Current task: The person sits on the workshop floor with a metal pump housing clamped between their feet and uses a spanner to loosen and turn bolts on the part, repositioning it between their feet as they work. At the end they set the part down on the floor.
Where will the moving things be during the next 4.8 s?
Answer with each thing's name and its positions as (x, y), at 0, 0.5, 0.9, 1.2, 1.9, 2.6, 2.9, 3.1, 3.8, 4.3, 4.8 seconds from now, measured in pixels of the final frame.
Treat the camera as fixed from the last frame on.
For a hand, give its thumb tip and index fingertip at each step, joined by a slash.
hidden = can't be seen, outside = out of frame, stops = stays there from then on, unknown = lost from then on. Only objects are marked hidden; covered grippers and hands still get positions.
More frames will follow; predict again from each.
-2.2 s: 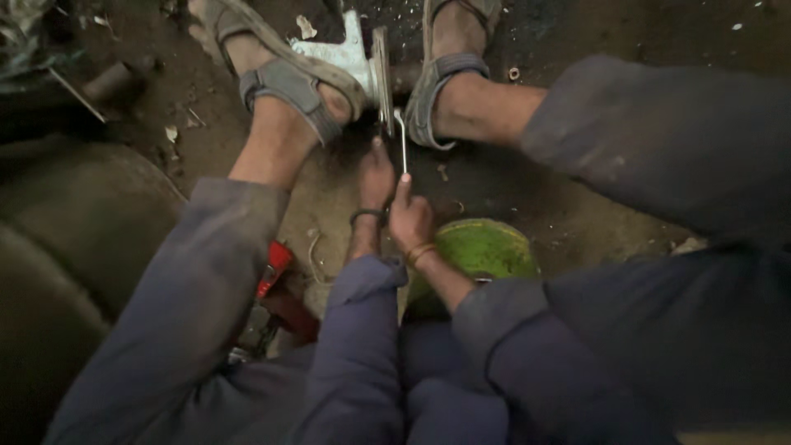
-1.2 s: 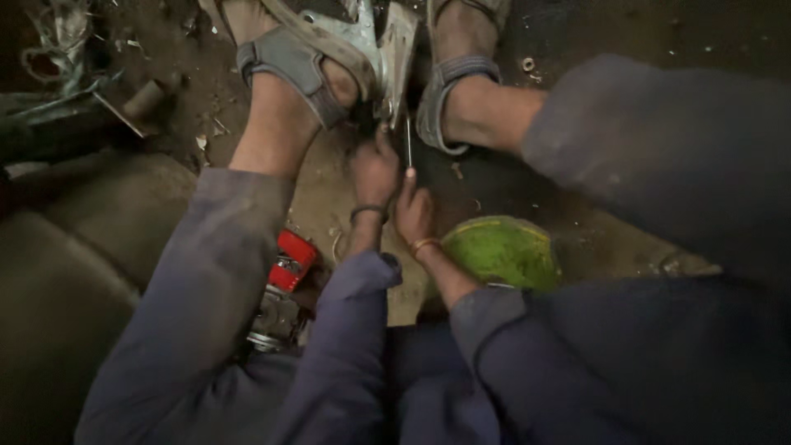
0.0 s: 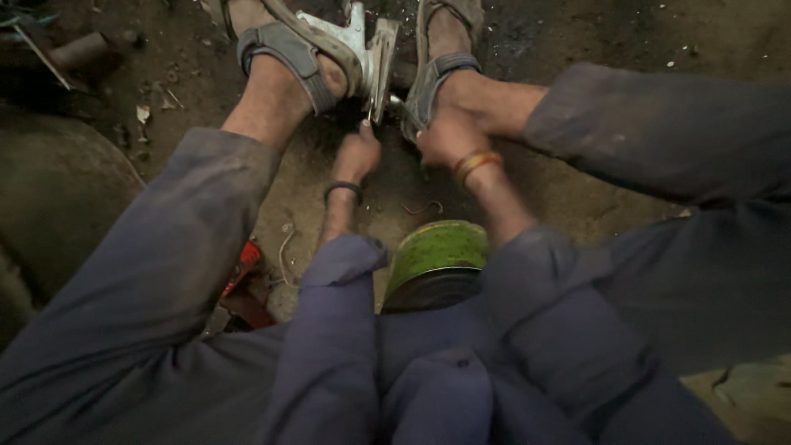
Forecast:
silver ring spanner: (420, 126) (433, 97) (435, 117) (432, 117) (419, 158) (419, 130) (429, 108) (427, 121) (428, 136) (426, 143) (424, 130)
left hand: (368, 120)/(369, 146) (375, 122)/(375, 147) (380, 126)/(380, 151) (381, 125)/(389, 156) (381, 126)/(380, 129) (370, 137)/(362, 108) (373, 139)/(363, 106) (375, 139)/(364, 107) (381, 139)/(370, 104) (376, 140)/(373, 102) (391, 126)/(386, 101)
right hand: (422, 134)/(438, 133) (436, 92)/(451, 95) (438, 120)/(444, 117) (436, 119)/(448, 118) (412, 168)/(417, 168) (420, 145)/(426, 153) (423, 106)/(419, 114) (419, 122)/(421, 129) (416, 132)/(418, 142) (426, 150)/(435, 169) (426, 131)/(433, 145)

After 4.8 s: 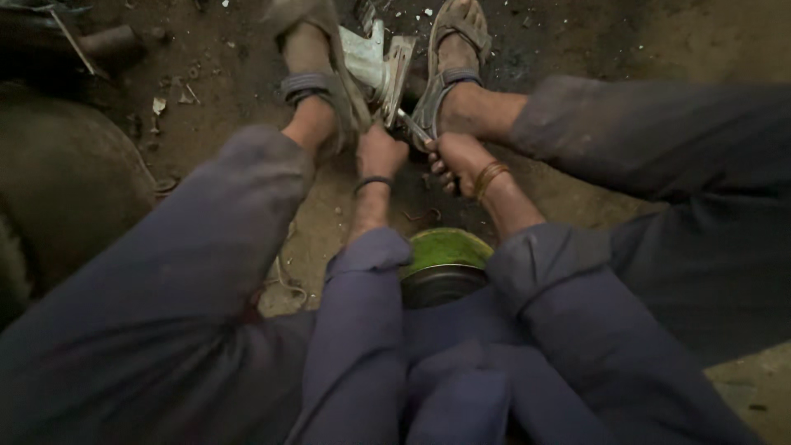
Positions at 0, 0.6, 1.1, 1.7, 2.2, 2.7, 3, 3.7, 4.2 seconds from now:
silver ring spanner: (428, 142) (426, 147) (432, 175) (424, 180) (401, 189) (412, 197) (403, 198) (384, 207) (385, 178)
left hand: (396, 137)/(393, 114) (431, 134)/(430, 132) (454, 158)/(447, 165) (439, 169)/(432, 173) (412, 185)/(402, 185) (404, 181)/(403, 180) (400, 185)/(400, 185) (390, 190)/(380, 177) (391, 170)/(383, 168)
right hand: (429, 143)/(435, 156) (431, 155)/(440, 165) (433, 191)/(439, 206) (435, 222)/(439, 225) (383, 237)/(385, 239) (385, 236)/(388, 235) (380, 236)/(383, 234) (357, 223)/(362, 218) (357, 211)/(363, 202)

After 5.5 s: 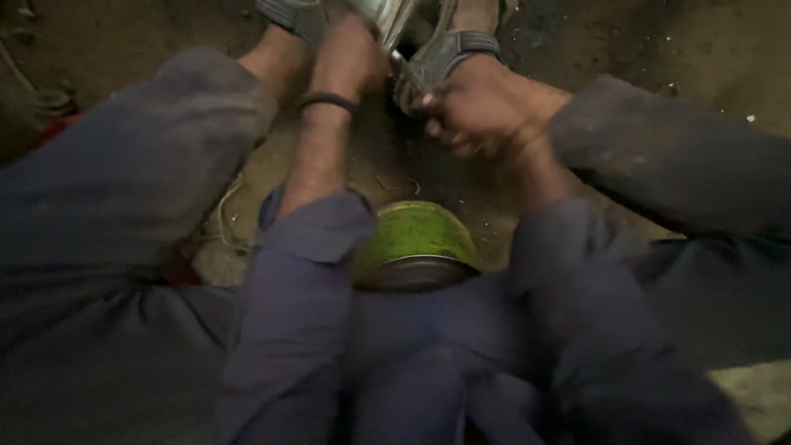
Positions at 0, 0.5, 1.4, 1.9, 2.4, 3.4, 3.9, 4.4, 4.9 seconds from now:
silver ring spanner: (423, 94) (397, 96) (396, 126) (406, 151) (405, 124) (419, 133) (392, 132) (395, 112) (433, 97)
silver metal pump housing: (383, 12) (383, 12) hidden hidden outside outside stops
left hand: (374, 45)/(369, 40) (354, 34)/(354, 29) unknown
right hand: (423, 95)/(418, 113) (397, 101)/(401, 110) (387, 139)/(391, 166) (397, 163)/(401, 198) (400, 137)/(401, 167) (414, 160)/(404, 166) (369, 147)/(374, 145) (405, 94)/(365, 84) (424, 64)/(392, 69)

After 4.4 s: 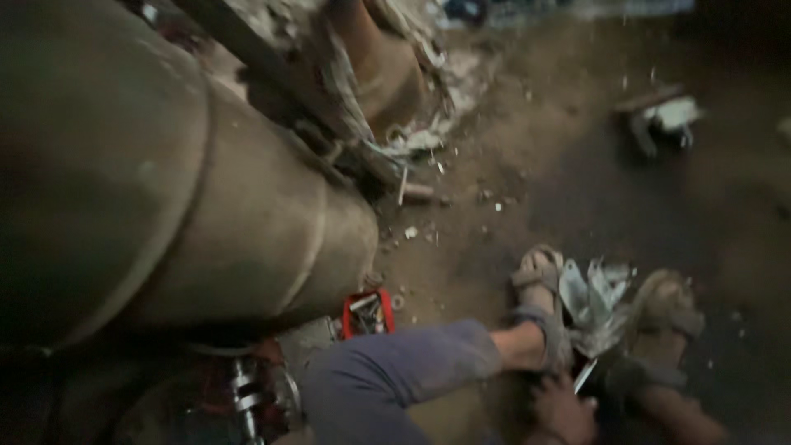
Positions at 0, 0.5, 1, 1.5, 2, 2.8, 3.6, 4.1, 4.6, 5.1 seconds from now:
silver ring spanner: (577, 386) (615, 391) (588, 388) (590, 373) (571, 375) (544, 384) (569, 389) (567, 382) stops
left hand: (564, 345)/(553, 347) (597, 344)/(571, 352) (587, 384)/(562, 387) (617, 288)/(586, 283) (586, 370)/(558, 368) (541, 393)/(530, 399) (561, 362)/(548, 372) (556, 354)/(552, 371) (568, 359)/(562, 370) (580, 373)/(556, 376)
right hand: (593, 377)/(557, 354) (614, 365)/(581, 354) (578, 377)/(557, 383) (589, 372)/(568, 388) (557, 382)/(545, 380) (519, 384)/(512, 380) (552, 395)/(556, 410) (565, 390)/(546, 402) (574, 383)/(551, 397) (570, 393)/(543, 399)

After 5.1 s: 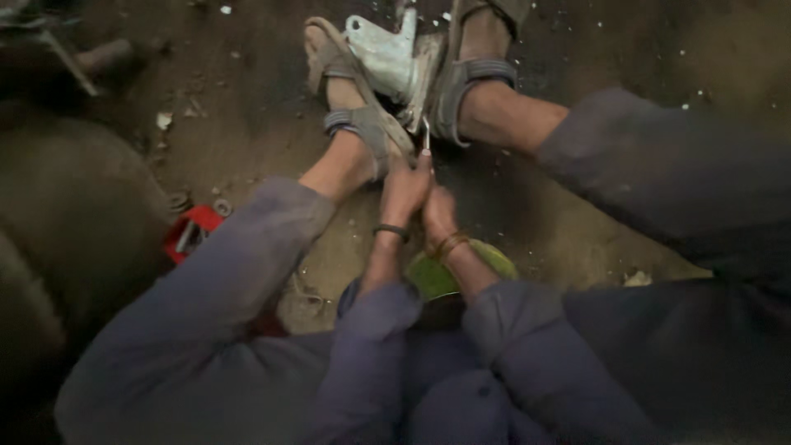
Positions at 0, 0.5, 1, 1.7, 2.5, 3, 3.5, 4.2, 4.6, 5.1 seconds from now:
silver ring spanner: (428, 161) (424, 178) (410, 183) (410, 172) (437, 150) (465, 147) (469, 158) (492, 165) (485, 166) (492, 183)
left hand: (426, 151)/(413, 166) (435, 187)/(427, 196) (421, 196)/(412, 201) (415, 173)/(396, 173) (410, 152)/(396, 152) (439, 153)/(432, 157) (452, 140)/(481, 150) (477, 140)/(487, 138) (462, 132)/(473, 133) (503, 176)/(503, 180)
right hand: (430, 172)/(414, 192) (425, 192)/(405, 200) (394, 194)/(378, 196) (385, 198)/(377, 195) (440, 165)/(431, 169) (465, 151)/(468, 171) (464, 174)/(471, 188) (496, 205)/(500, 200) (488, 206)/(499, 206) (482, 214)/(490, 231)

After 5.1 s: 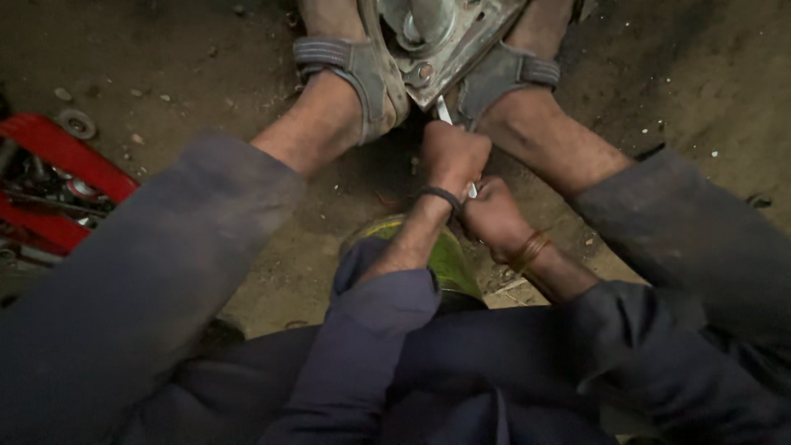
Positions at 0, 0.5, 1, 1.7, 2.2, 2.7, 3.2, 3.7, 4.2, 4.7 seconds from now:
silver ring spanner: (461, 155) (404, 157) (372, 132) (317, 137) (325, 101) (333, 94) (338, 101) (352, 102) (389, 127) (404, 116)
left hand: (468, 145)/(465, 149) (438, 146)/(423, 152) (399, 124)/(382, 124) (324, 139)/(312, 146) (327, 116)/(329, 98) (339, 131)/(334, 109) (340, 136)/(337, 109) (362, 146)/(351, 118) (418, 161)/(397, 138) (438, 150)/(406, 144)
right hand: (451, 192)/(456, 213) (392, 172)/(386, 195) (336, 153)/(331, 162) (267, 155)/(257, 149) (316, 146)/(317, 135) (346, 96)/(353, 86) (341, 90)/(342, 72) (344, 89)/(349, 65) (380, 97)/(378, 81) (396, 103)/(385, 97)

